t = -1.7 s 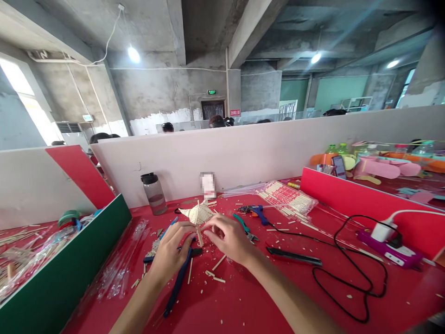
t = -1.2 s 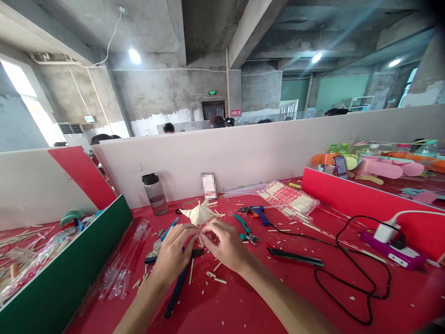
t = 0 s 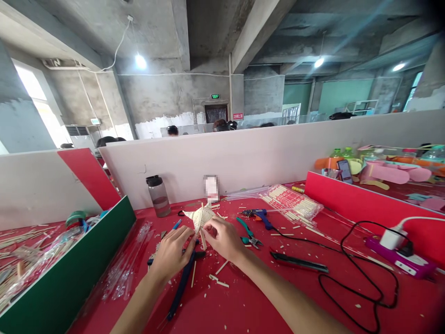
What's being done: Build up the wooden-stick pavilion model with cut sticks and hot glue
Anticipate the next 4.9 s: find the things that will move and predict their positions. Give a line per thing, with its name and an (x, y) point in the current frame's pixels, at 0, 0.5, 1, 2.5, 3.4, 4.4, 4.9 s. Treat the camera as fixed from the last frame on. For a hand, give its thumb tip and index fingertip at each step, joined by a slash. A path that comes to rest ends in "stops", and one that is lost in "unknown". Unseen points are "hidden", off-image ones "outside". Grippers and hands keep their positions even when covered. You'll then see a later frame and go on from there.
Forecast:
right hand: (205, 231)/(206, 234) (203, 231)/(204, 234) (203, 229)/(206, 233) (205, 230)/(206, 227) (204, 230)/(204, 231) (206, 231)/(208, 237) (215, 231)/(211, 227)

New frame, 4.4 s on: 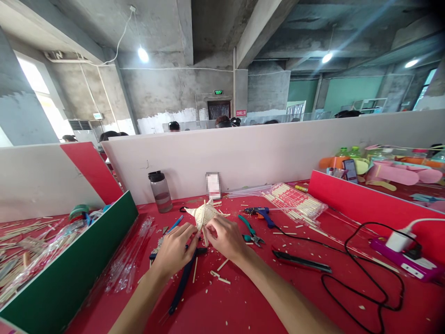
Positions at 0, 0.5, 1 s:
right hand: (208, 228)/(210, 234) (218, 228)/(213, 224) (217, 227)/(216, 225)

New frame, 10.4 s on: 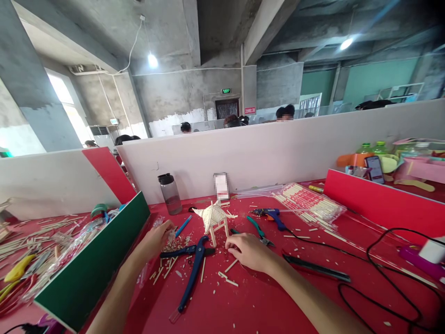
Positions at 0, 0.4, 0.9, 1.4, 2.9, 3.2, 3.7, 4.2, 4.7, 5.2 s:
left hand: (171, 231)/(174, 233) (169, 235)/(177, 232) (157, 263)/(164, 248) unknown
right hand: (232, 249)/(229, 253) (229, 250)/(228, 254) (229, 248)/(228, 254) (228, 251)/(227, 255) (216, 254)/(216, 256) (219, 249)/(218, 253) (219, 252)/(218, 253) (222, 247)/(222, 253) (223, 248)/(223, 252) (221, 251)/(220, 255)

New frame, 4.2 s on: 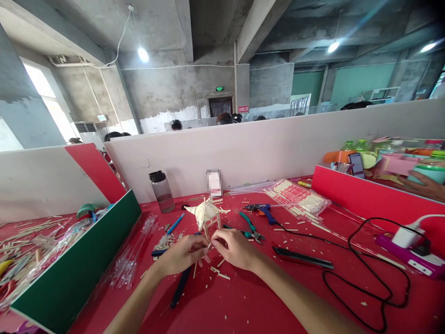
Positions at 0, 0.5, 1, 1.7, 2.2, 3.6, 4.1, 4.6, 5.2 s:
large blue-handled cutter: (188, 267) (188, 267) (188, 267) (188, 267) (188, 267) (188, 267) (188, 267) (188, 267) (191, 253)
left hand: (213, 249)/(211, 254) (213, 250)/(210, 254) (214, 249)/(210, 256) (214, 247)/(210, 249) (207, 247)/(206, 253) (158, 230)/(162, 225) (188, 243)/(190, 244) (188, 241)/(190, 244) (198, 233)/(198, 236)
right hand: (214, 242)/(214, 248) (215, 243)/(215, 247) (213, 246)/(212, 250) (211, 257)/(211, 246) (213, 255)/(212, 246) (215, 251)/(211, 245) stops

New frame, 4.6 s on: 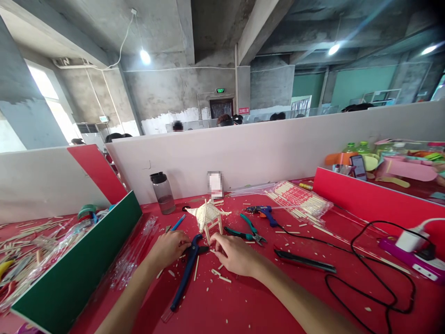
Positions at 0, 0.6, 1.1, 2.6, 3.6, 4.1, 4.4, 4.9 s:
left hand: (189, 242)/(191, 246) (199, 235)/(199, 237) (195, 234)/(196, 237) (192, 234)/(193, 239) (194, 234)/(193, 241) (193, 232)/(191, 239) (187, 229)/(187, 233) (164, 233)/(161, 239)

